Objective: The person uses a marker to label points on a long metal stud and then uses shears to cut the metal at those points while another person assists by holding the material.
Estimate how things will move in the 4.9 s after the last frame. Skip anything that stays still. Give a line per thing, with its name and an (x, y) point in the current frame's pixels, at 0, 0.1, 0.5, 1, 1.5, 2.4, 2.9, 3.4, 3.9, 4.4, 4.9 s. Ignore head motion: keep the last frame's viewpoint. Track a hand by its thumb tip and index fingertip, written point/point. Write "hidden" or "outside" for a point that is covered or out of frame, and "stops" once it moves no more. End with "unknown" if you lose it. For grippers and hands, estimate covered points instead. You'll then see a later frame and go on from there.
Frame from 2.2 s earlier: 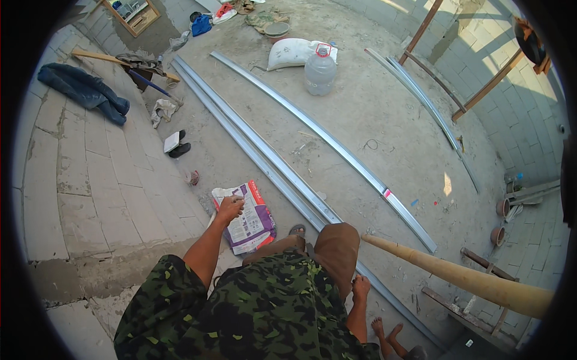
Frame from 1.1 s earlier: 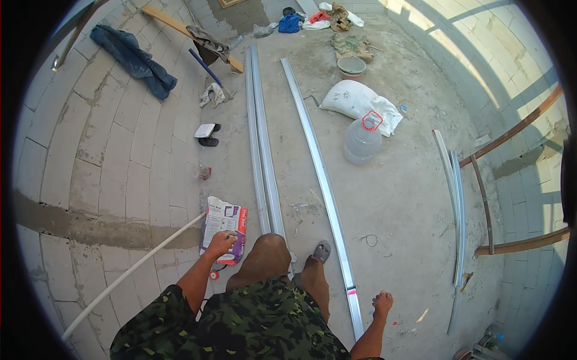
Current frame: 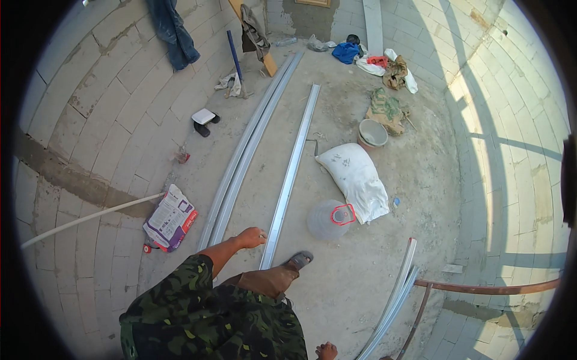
left hand: (265, 242)/(266, 240) (269, 239)/(268, 237) (263, 254)/(263, 253) (282, 315)/(281, 315) (279, 314)/(280, 312) (256, 297)/(258, 297) (244, 305)/(246, 303) (233, 299)/(235, 299) (233, 304)/(234, 302) (242, 302)/(243, 301) (239, 279)/(241, 278)
right hand: (319, 343)/(319, 344) (356, 324)/(354, 324) (361, 309)/(359, 311) (414, 245)/(414, 244) (356, 250)/(357, 249) (366, 265)/(367, 267) (361, 262)/(363, 262) (337, 202)/(336, 201) outside unknown

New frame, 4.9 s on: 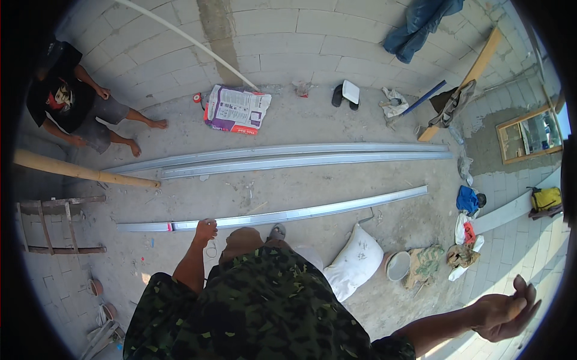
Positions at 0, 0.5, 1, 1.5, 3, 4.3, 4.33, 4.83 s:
left hand: (216, 222)/(217, 222) (242, 187)/(242, 187) (325, 124)/(323, 126) (377, 146)/(373, 147) (477, 172)/(474, 173) (495, 195)/(491, 193) (496, 194)/(493, 192) (490, 207)/(487, 204)
right hand: (499, 267)/(517, 259) (343, 268)/(349, 268) (349, 263)/(348, 265) (367, 259)/(364, 262) (465, 248)/(460, 250) (479, 242)/(478, 244) (479, 242)/(479, 243) (487, 207)/(486, 207)

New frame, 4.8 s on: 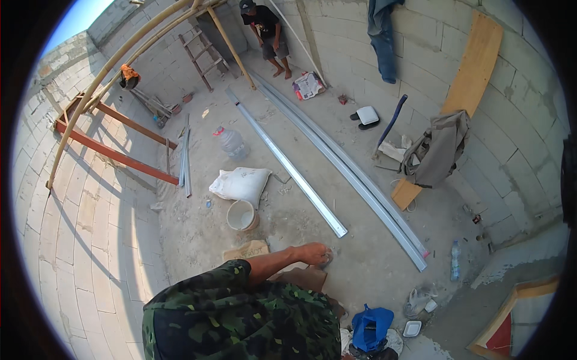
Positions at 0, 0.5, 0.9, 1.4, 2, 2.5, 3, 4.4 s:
left hand: (324, 260)/(330, 257) (301, 227)/(306, 224) (291, 222)/(294, 218) (244, 233)/(246, 231) (231, 150)/(233, 152) (232, 120)/(232, 122) (216, 108)/(217, 110) (176, 107)/(177, 109)
right hand: (359, 326)/(358, 327) (355, 284)/(358, 285) (362, 291)/(367, 290) (375, 248)/(376, 250) (338, 169)/(341, 172) (320, 102)/(322, 104) (268, 82)/(269, 83) (201, 89)/(202, 90)

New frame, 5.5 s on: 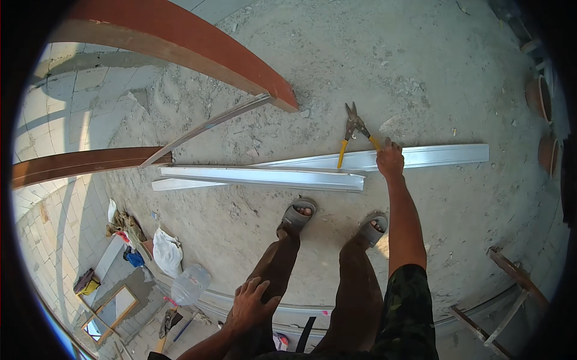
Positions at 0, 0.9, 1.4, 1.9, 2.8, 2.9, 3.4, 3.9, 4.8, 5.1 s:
yellow-handled metal shears: (355, 127) outside outside outside outside outside outside outside (341, 339) (349, 336)
long silver metal stud: (316, 308) (316, 308) (316, 308) (316, 308) (316, 308) (316, 308) (316, 308) (316, 308) (316, 308) (335, 289)
left hand: (277, 300)/(266, 282) (308, 349)/(316, 309) outside outside outside outside outside outside (378, 343)/(381, 342) (369, 331)/(370, 330)
right hand: (379, 152)/(386, 140) outside outside outside outside outside outside outside (349, 346)/(345, 345) (355, 343)/(353, 341)

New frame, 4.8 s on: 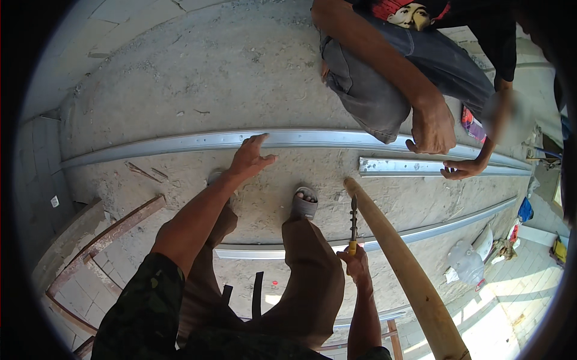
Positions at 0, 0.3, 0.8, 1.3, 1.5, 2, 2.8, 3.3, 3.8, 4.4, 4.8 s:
yellow-handled metal shears: (353, 232) (341, 201) (354, 167) (394, 171) (392, 162) (358, 178) (359, 178) (357, 175) stops
long silver metal stud: (338, 139) (343, 140) (349, 140) (353, 146) (352, 147) (347, 146) stops
left hand: (275, 158)/(265, 133) (300, 148)/(298, 123) (303, 150)/(306, 124) (301, 155)/(302, 131) stops
right hand: (339, 254)/(345, 255) (329, 229)/(333, 222) (339, 184)/(342, 181) (381, 183)/(382, 179) (383, 179)/(383, 174) (357, 204)/(357, 198) (356, 204)/(357, 196) (354, 199)/(356, 193) (348, 198)/(350, 193) (347, 196)/(350, 191) (346, 195)/(351, 186)

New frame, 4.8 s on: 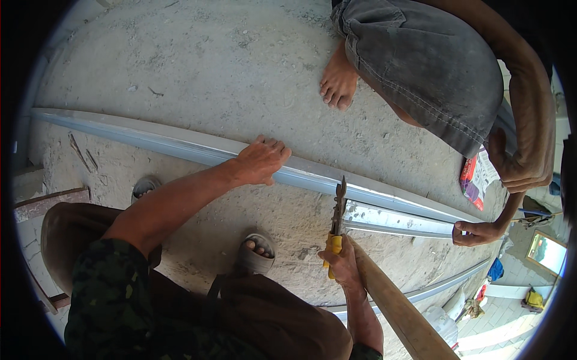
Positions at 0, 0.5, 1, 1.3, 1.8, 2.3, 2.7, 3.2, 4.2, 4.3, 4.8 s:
yellow-handled metal shears: (337, 223) (336, 219) (337, 217) (338, 224) (332, 228) (332, 233) (333, 229) (327, 230) (319, 255) (319, 252) (323, 244)
long silver metal stud: (332, 180) (338, 181) (338, 181) (338, 181) (336, 184) (337, 189) (337, 189) (336, 191) (340, 187) (343, 189) (348, 182)
left hand: (268, 180)/(280, 154) (352, 229)/(338, 238) (350, 229)/(335, 240) (328, 197)/(321, 163) (297, 173)/(299, 166) (296, 182)/(299, 171) (292, 182)/(296, 174) (293, 180)/(297, 175) (293, 175)/(297, 170) (293, 172)/(296, 166) (301, 188)/(309, 165)
right hand: (321, 254)/(329, 242) (320, 252)/(327, 241) (316, 251)/(328, 237) (320, 255)/(327, 249) (310, 258)/(319, 254) (317, 265)/(321, 248) (317, 261)/(321, 244) (308, 252)/(315, 246) (307, 285)/(314, 264) (305, 282)/(313, 263) (308, 273)/(316, 261)

